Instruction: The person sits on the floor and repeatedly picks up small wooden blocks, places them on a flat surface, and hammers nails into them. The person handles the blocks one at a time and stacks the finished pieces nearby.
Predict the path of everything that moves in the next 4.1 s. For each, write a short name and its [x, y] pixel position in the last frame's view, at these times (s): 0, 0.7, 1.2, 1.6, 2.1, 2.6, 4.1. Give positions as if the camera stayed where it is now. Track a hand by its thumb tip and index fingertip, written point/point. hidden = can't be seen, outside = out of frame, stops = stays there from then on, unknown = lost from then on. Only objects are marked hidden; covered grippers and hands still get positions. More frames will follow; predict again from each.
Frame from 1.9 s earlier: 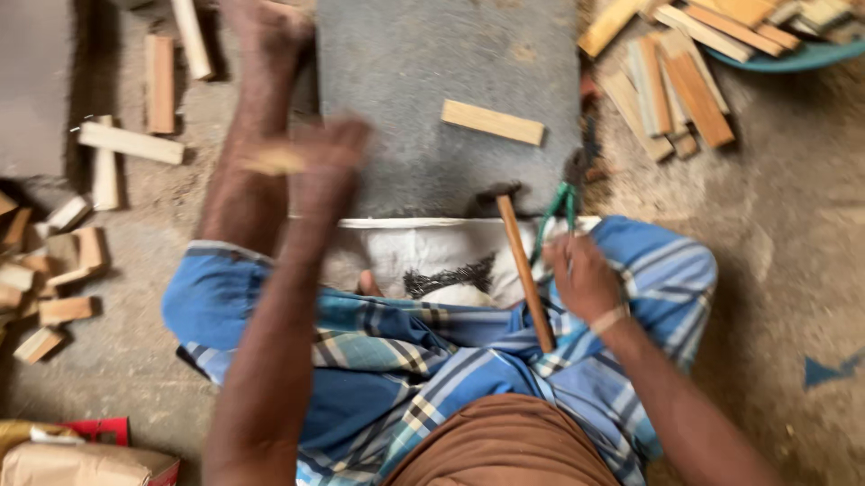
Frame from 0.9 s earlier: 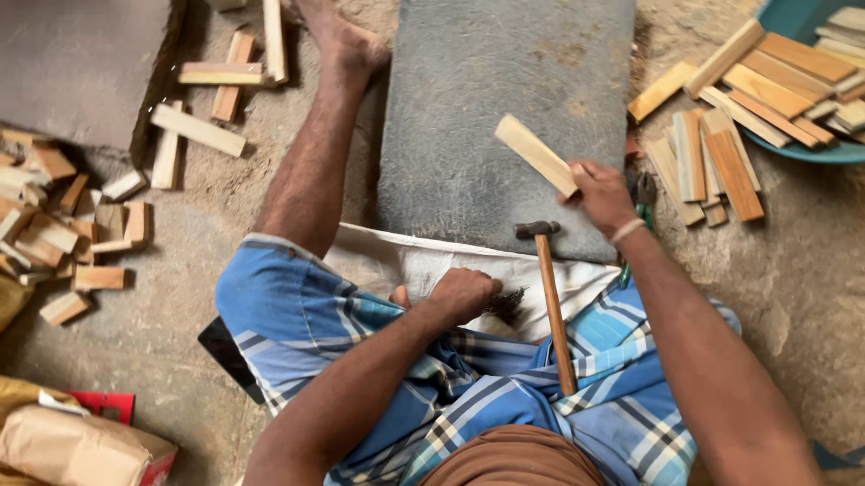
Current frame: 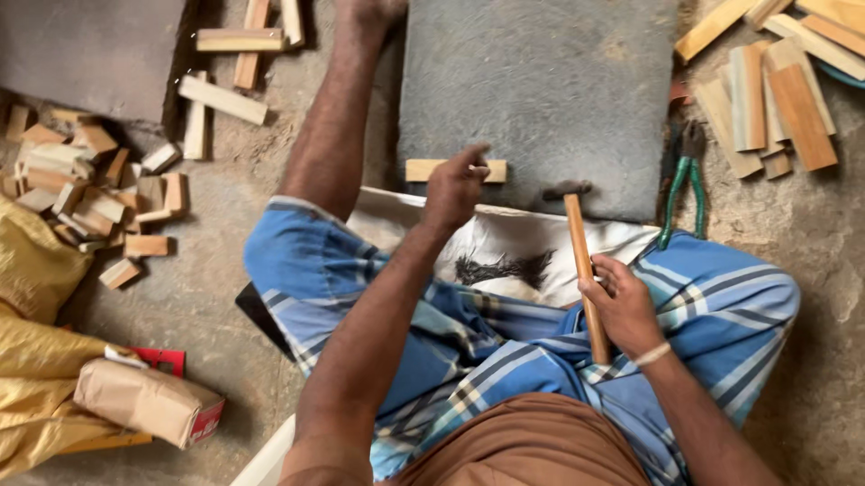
hammer with wooden handle: [582, 263] [564, 200] [594, 193] [595, 223] [564, 207] [572, 207] [657, 221]
pale wooden block: [456, 171] [449, 173] [450, 173] [471, 155] [475, 165] [475, 165] [460, 172]
left hand: [480, 173]/[487, 148] [502, 175]/[499, 147] [496, 185]/[489, 140] [498, 154]/[494, 126] [497, 215]/[500, 209] [508, 241]/[513, 236] [507, 181]/[497, 133]
right hand: [583, 277]/[592, 253] [566, 252]/[584, 238] [574, 252]/[589, 237] [584, 262]/[584, 275] [558, 246]/[556, 256] [558, 239]/[556, 248] [613, 262]/[626, 241]

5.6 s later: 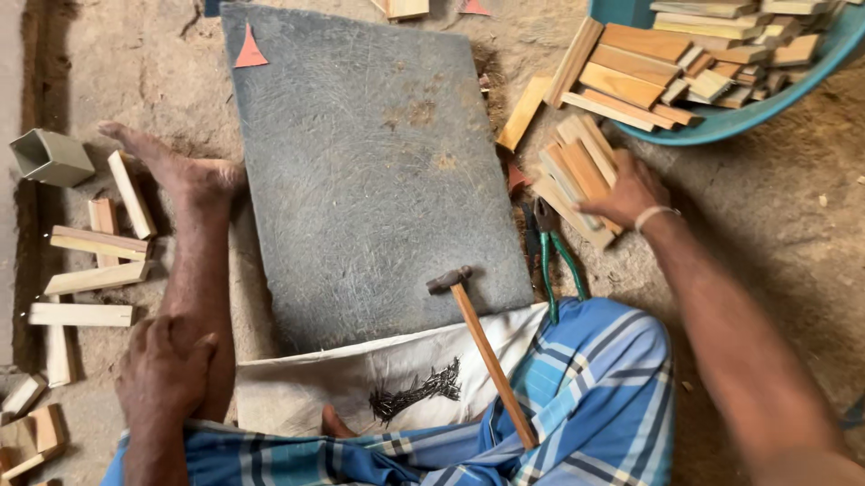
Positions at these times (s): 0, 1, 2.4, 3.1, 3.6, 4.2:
hammer with wooden handle: [487, 351] [487, 351] [487, 351] [487, 351] [473, 348] [470, 361]
orange and grey wooden block: [565, 175] [385, 243] [391, 233] [343, 307] stops
orange-brown wooden block: [589, 173] [453, 268] stops
bunch of wooden blocks: [584, 178] [404, 214] stops
left hand: [218, 342]/[164, 319] [225, 340]/[183, 310] [331, 359]/[316, 336] [434, 366]/[441, 355] [402, 364]/[415, 339] [375, 288]/[369, 279]
right hand: [577, 211]/[619, 157] [511, 202]/[559, 155] [399, 270]/[399, 231] [373, 327]/[360, 308] [491, 372]/[491, 359] [483, 375]/[478, 374]

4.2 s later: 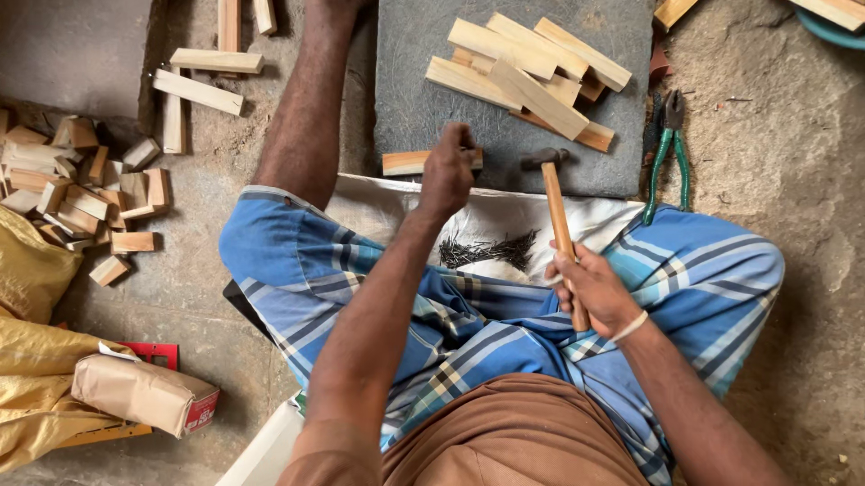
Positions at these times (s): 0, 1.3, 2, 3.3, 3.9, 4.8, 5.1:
hammer with wooden handle: [561, 229] [557, 185] [539, 197] [552, 211] [532, 184] [571, 242] [571, 242]
orange and grey wooden block: [430, 162] [430, 163] [437, 153] [429, 157] [426, 160] [209, 71] [195, 73]
left hand: [470, 149]/[469, 137] [485, 159]/[481, 124] [507, 230]/[516, 223] [462, 157]/[470, 136] [481, 155]/[480, 124] [333, 97]/[314, 72] [473, 227]/[485, 207]
right hand: [558, 256]/[550, 257] [567, 241]/[584, 241] [547, 237]/[554, 248] [550, 243]/[548, 253] [552, 231]/[570, 221] [573, 171]/[594, 136] [571, 132]/[567, 116]

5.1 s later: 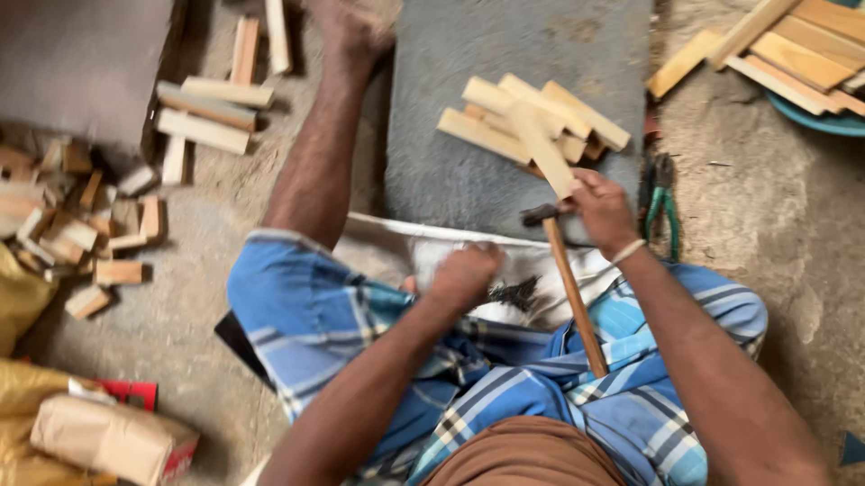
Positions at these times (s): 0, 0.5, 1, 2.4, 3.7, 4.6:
hammer with wooden handle: [570, 290] [570, 290] [560, 281] [567, 238] [549, 251] [539, 234]
pale wooden block: [543, 151] [439, 205] [436, 204] [440, 201] [436, 196] [428, 201]
left hand: [472, 269]/[485, 250] [501, 282]/[515, 272] [458, 206]/[463, 196] [489, 197]/[484, 168] [489, 240]/[500, 232] [483, 202]/[481, 175]
right hand: [570, 185]/[565, 170] [491, 212]/[475, 200] [560, 308]/[562, 284] [567, 290]/[574, 285] [545, 285]/[548, 293] [552, 283]/[567, 275]

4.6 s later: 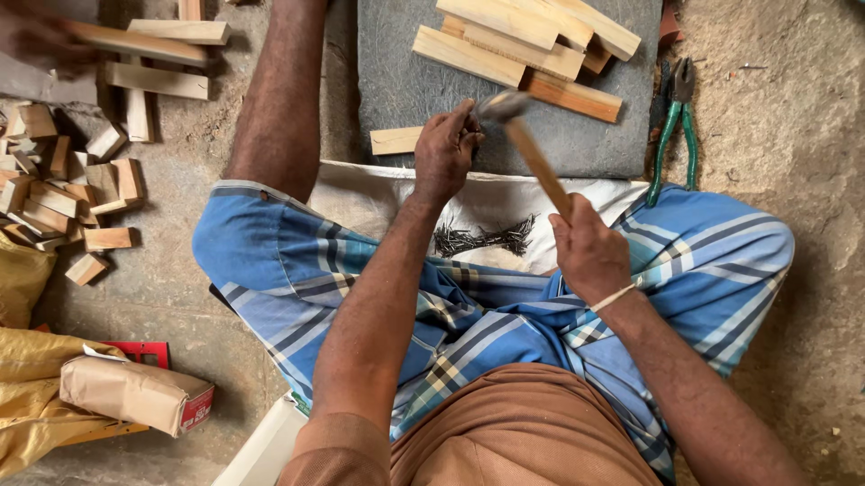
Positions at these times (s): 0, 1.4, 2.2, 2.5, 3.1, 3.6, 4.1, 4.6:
hammer with wooden handle: [537, 165] [576, 218] [566, 193] [554, 195] [599, 169] [568, 176] [569, 183] [546, 177]
pale wooden block: [418, 138] outside stops
orange-brown wooden block: [572, 96] [586, 127] [432, 142] [425, 141] [426, 143] [423, 142] [463, 132] [436, 129]
left hand: [477, 134]/[472, 102] [488, 236]/[498, 231] [466, 162]/[482, 140] [483, 143]/[480, 111] [483, 152]/[469, 103] [480, 138]/[482, 100] [455, 146]/[448, 126] [518, 224]/[524, 211]
right hand: [552, 219]/[570, 208] [624, 150]/[608, 149] [561, 204]/[574, 186] [559, 242]/[559, 251] [589, 236]/[600, 220] [574, 229]/[586, 236] [566, 224]/[567, 237] [550, 225]/[557, 237]

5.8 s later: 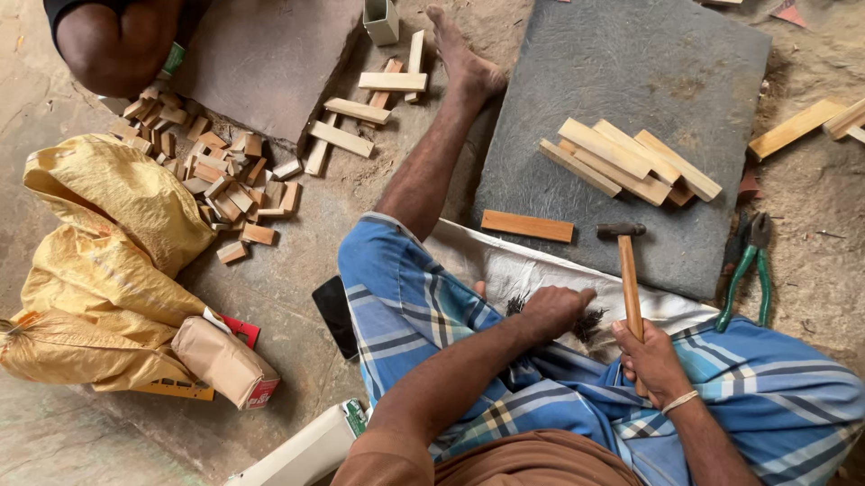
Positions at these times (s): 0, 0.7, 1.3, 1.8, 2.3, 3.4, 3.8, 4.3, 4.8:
hammer with wooden handle: [631, 290] [625, 294] [620, 274] [622, 285] [646, 346] [630, 319] [630, 277] [683, 272] [642, 278]
orange-brown wooden block: [527, 225] [516, 232] [513, 233] [513, 234] [364, 117] stops
pale wooden block: [580, 167] [580, 167] [580, 167] [580, 167] [576, 174] [531, 230] stops
left hand: [582, 315]/[587, 300] [560, 233]/[564, 213] [564, 243]/[564, 212] [556, 244]/[573, 222] [532, 289]/[542, 283] [564, 227]/[571, 208] [568, 235]/[572, 209] [572, 241]/[569, 200] [577, 236]/[581, 200]
right hand: [614, 325]/[616, 335] [620, 329]/[610, 338] [627, 329]/[641, 327] [619, 335]/[635, 343] [599, 224]/[612, 204] [625, 356]/[627, 338] [627, 334]/[637, 341] [665, 337]/[676, 325] [637, 332]/[641, 339]

